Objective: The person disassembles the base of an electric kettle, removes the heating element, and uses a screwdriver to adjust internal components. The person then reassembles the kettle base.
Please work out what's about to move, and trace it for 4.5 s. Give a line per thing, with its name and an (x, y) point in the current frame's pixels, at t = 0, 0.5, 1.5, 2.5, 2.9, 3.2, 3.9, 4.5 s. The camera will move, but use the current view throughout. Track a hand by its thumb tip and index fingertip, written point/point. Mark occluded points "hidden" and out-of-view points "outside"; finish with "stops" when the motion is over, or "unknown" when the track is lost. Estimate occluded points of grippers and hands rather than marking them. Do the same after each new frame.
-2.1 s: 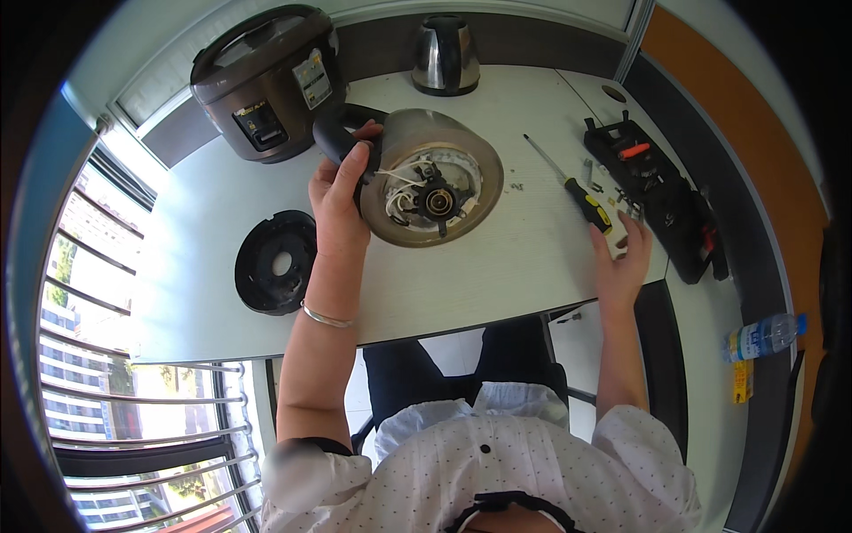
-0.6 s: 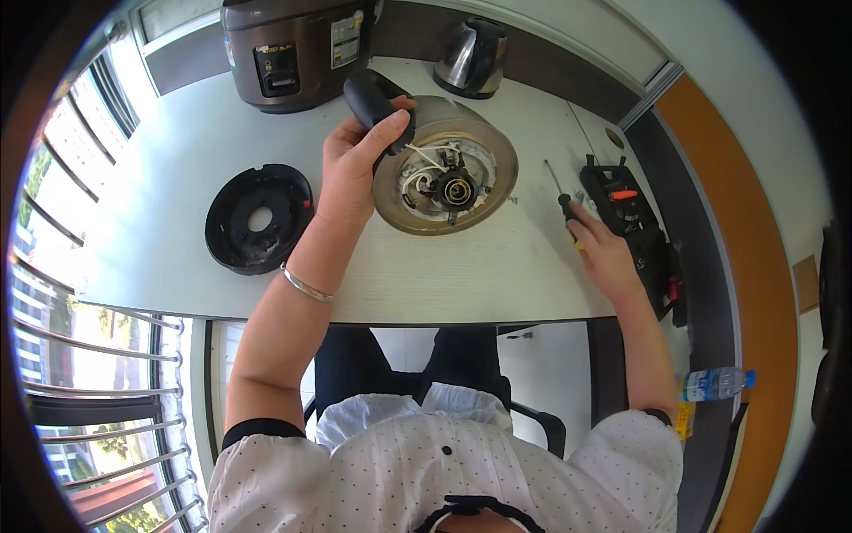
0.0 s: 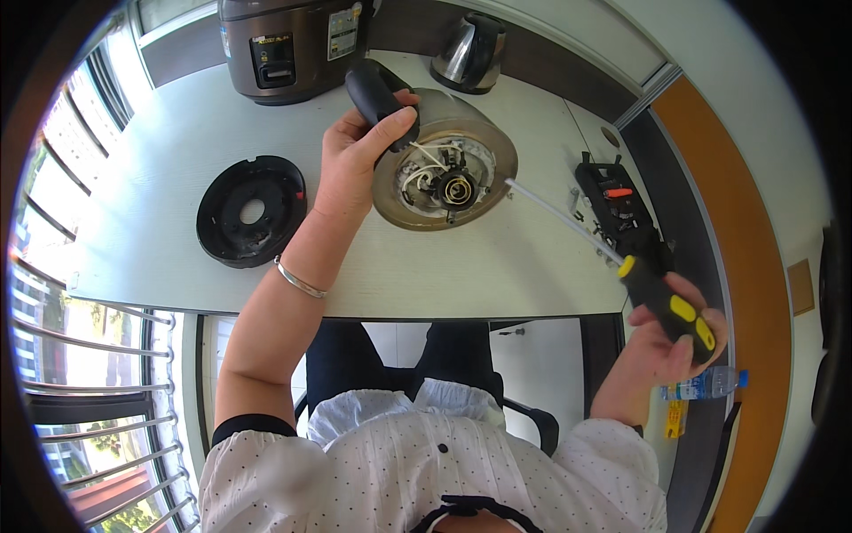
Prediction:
black and yellow screwdriver: (631, 270) (559, 257) (546, 233) (510, 272) (517, 275) (527, 270) (539, 255) (573, 206)
left hand: (407, 112)/(410, 101) (416, 118)/(417, 105) (425, 123)/(424, 109) (426, 128)/(423, 109) stops
right hand: (679, 340)/(706, 312) (588, 359)/(633, 328) (596, 317)/(638, 280) (498, 333)/(507, 311) (502, 342)/(512, 315) (519, 327)/(528, 308) (539, 309)/(556, 289) (605, 208)/(610, 195)

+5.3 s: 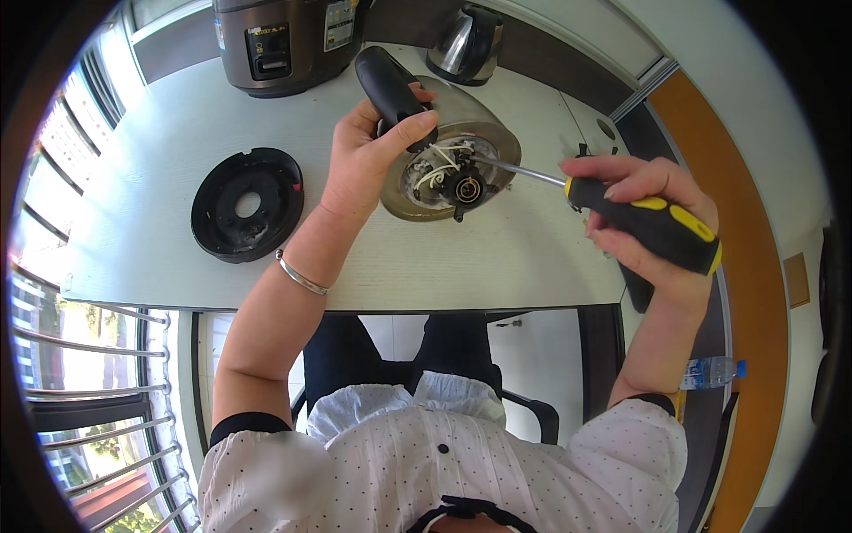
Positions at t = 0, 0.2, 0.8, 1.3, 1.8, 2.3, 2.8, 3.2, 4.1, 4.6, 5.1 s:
black and yellow screwdriver: (576, 191) (570, 199) (559, 201) (543, 235) (516, 253) (517, 259) (543, 257) (521, 265) (508, 270) (502, 269) (498, 268)
left hand: (428, 115)/(423, 98) (427, 116)/(421, 98) (429, 116)/(422, 98) (432, 120)/(426, 100) (420, 120)/(417, 99) (415, 116)/(417, 100) stops
right hand: (605, 234)/(617, 199) (600, 254)/(607, 221) (580, 242)/(593, 207) (555, 306)/(563, 278) (528, 332)/(533, 301) (521, 338)/(530, 288) (535, 328)/(557, 306) (517, 337)/(530, 312) (508, 340)/(514, 321) (503, 337)/(512, 321) (503, 335)/(507, 318)

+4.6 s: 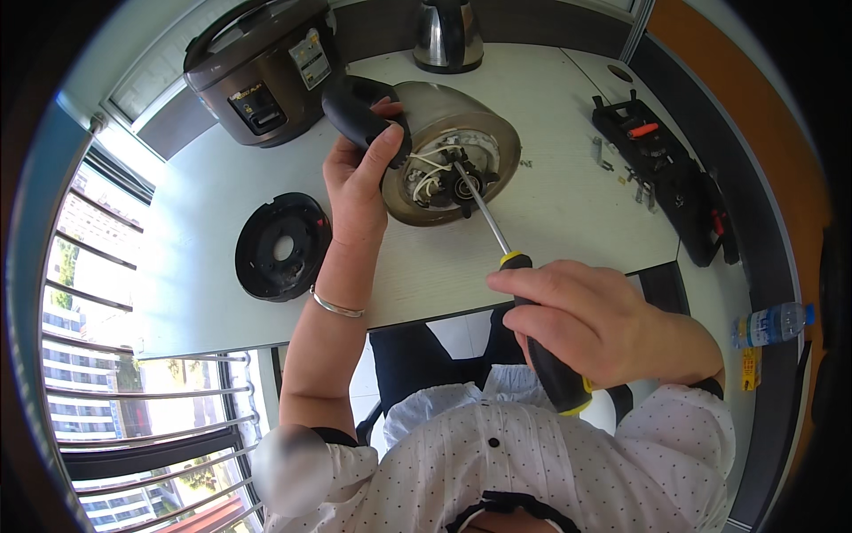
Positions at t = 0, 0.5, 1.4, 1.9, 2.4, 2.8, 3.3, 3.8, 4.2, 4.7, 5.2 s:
black and yellow screwdriver: (514, 263) (511, 261) (516, 252) (515, 253) (532, 235) (546, 203) (553, 162) (541, 176) (528, 216) (538, 230) (533, 233)
right hand: (530, 332)/(530, 316) (531, 329)/(527, 313) (540, 323)/(535, 310) (534, 320)/(533, 310) (524, 295)/(543, 263) (545, 260)/(577, 204) (555, 179)/(585, 140) (544, 206)/(566, 164) (545, 253)/(551, 232) (562, 271)/(561, 256) (552, 280)/(552, 266)

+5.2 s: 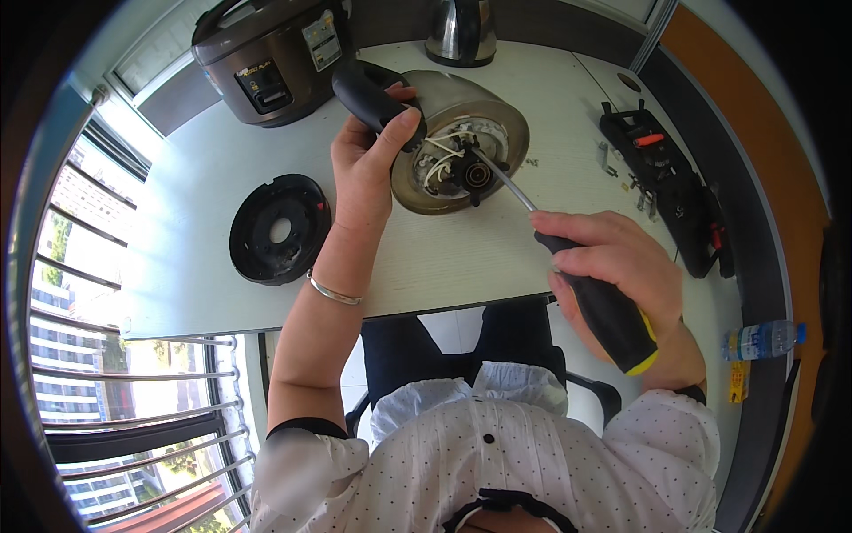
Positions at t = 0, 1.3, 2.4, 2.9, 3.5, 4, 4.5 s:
black and yellow screwdriver: (546, 231) (545, 229) (554, 174) (528, 226) (586, 198) (595, 177) (577, 167)
left hand: (410, 113)/(407, 95) (403, 112)/(400, 94) (404, 110)/(401, 95) (410, 113)/(404, 96) (403, 111)/(399, 95) (381, 107)/(386, 91) (375, 108)/(380, 92)
right hand: (560, 279)/(565, 264) (562, 292)/(574, 284) (557, 220)/(578, 180) (539, 286)/(537, 253) (590, 253)/(617, 214) (597, 211)/(592, 190) (586, 189)/(574, 177)

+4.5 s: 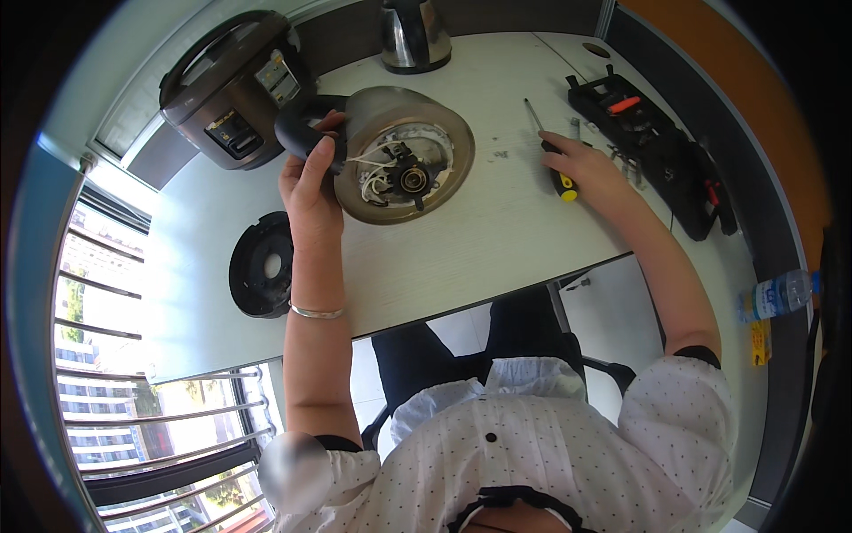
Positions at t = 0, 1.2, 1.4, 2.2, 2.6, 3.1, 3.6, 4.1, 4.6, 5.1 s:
left hand: (325, 140)/(331, 123) (318, 139)/(328, 121) (306, 137)/(321, 120) (285, 134)/(317, 118) (291, 131)/(311, 149) (415, 177)/(367, 114) (391, 172)/(360, 123) (400, 166)/(358, 111) (396, 172)/(334, 116) (363, 174)/(300, 122)
right hand: (564, 170)/(549, 160) (478, 151)/(481, 103) (446, 121)/(447, 92) (461, 133)/(447, 92) (458, 111)/(447, 93) (457, 109)/(448, 93) (431, 126)/(430, 100) (433, 122)/(430, 97) (433, 127)/(436, 99) (421, 135)/(424, 105)

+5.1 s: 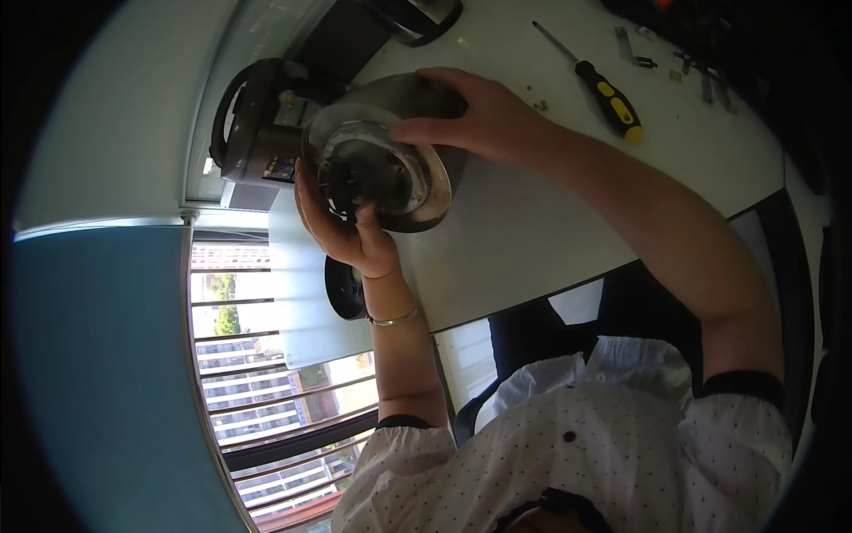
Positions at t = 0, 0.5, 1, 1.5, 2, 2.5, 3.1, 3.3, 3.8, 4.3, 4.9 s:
steel kettle with exposed wiring and black handle: (383, 152) (388, 149) (387, 145) (387, 146) (389, 151) (397, 147) (453, 93) (466, 97) (445, 122) (440, 120) (412, 136)
right hand: (400, 142)/(422, 88) (394, 147)/(418, 98) (392, 152)/(420, 102) (395, 154)/(424, 96) (400, 138)/(419, 94) (434, 84)/(449, 61) (493, 24)/(469, 46) (499, 27)/(475, 46) (506, 25)/(484, 42) (490, 2)/(487, 6) (468, 122)/(454, 72)

